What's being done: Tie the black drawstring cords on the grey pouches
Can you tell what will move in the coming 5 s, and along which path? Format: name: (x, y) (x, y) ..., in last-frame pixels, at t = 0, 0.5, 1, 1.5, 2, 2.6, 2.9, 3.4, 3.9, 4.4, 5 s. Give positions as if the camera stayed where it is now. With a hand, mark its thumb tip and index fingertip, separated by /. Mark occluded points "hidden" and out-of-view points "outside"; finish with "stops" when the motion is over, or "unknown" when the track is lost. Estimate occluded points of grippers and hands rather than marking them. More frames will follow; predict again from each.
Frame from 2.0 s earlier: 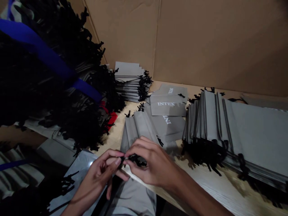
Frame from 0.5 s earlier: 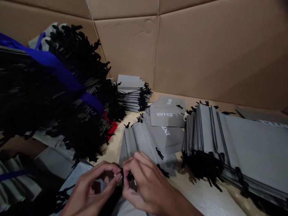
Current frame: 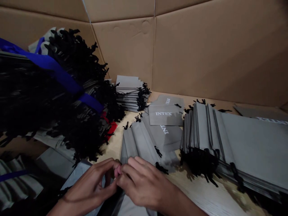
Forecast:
left hand: (119, 178)/(120, 181) (115, 185)/(118, 182) (120, 170)/(118, 176) (118, 167)/(119, 172) (111, 170)/(111, 171) (114, 171)/(117, 168) (110, 162)/(113, 155) (112, 162)/(111, 159) (110, 158)/(107, 159) (107, 161)/(106, 159) (105, 158)/(101, 173)
right hand: (125, 175)/(123, 185) (125, 181)/(120, 184) (127, 180)/(125, 180) (125, 178)/(126, 177) (124, 177)/(121, 176) (120, 171)/(105, 158) (117, 159)/(111, 156) (115, 158)/(113, 161) (115, 159)/(114, 163) (115, 158)/(114, 161) (112, 160)/(114, 164)

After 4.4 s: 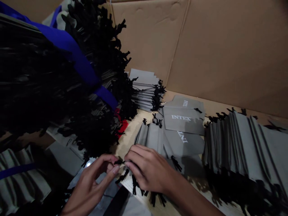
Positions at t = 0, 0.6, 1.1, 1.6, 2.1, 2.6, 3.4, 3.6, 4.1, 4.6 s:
bunch of grey drawstring pouches: (147, 150) (146, 150) (146, 150) (146, 150) (146, 151) (147, 151) (146, 151) (146, 153) (145, 160) (145, 160)
left hand: (118, 164)/(117, 161) (117, 162)/(111, 177) (114, 160)/(114, 169) (123, 168)/(121, 165) (120, 168)/(117, 172) unknown
right hand: (128, 163)/(126, 166) (125, 166)/(126, 170) (124, 166)/(124, 168) (126, 165)/(126, 169) (126, 167)/(129, 173) (125, 168)/(126, 169) (120, 168)/(120, 167) (122, 163)/(115, 157) (167, 167)/(159, 164) (168, 179)/(160, 168)

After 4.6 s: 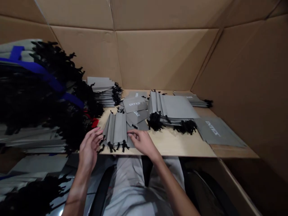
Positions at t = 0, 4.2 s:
bunch of grey drawstring pouches: (116, 129) (107, 131)
grey INTEX pouch: (136, 118) (120, 118)
left hand: (98, 131)/(100, 129) (108, 130)/(105, 124)
right hand: (130, 135)/(126, 134) (118, 127)/(119, 114)

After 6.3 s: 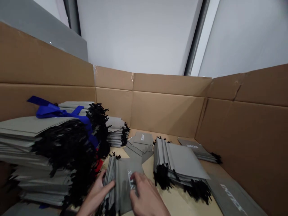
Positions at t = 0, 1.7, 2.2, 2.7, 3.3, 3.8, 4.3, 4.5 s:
bunch of grey drawstring pouches: (111, 183) (123, 180) (124, 180) (125, 179) (127, 179) stops
right hand: (132, 188)/(129, 180) (132, 173)/(129, 170) (138, 176)/(132, 169) (134, 176)/(135, 163) (137, 174)/(132, 162) (133, 175)/(137, 162) stops

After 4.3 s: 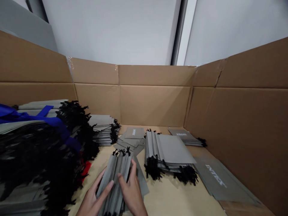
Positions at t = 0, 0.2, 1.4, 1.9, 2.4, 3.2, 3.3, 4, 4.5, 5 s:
bunch of grey drawstring pouches: (116, 182) (115, 182) (105, 184) (112, 195) (120, 198) (121, 177) (121, 176) (126, 170) (130, 169) (129, 169)
right hand: (119, 174)/(129, 158) (121, 174)/(129, 158) (122, 168)/(116, 168) (111, 182)/(106, 194) (122, 211)/outside (120, 181)/(113, 185) (120, 179)/(114, 183) (130, 170)/(128, 169) (133, 172)/(131, 169) (133, 172)/(132, 170)

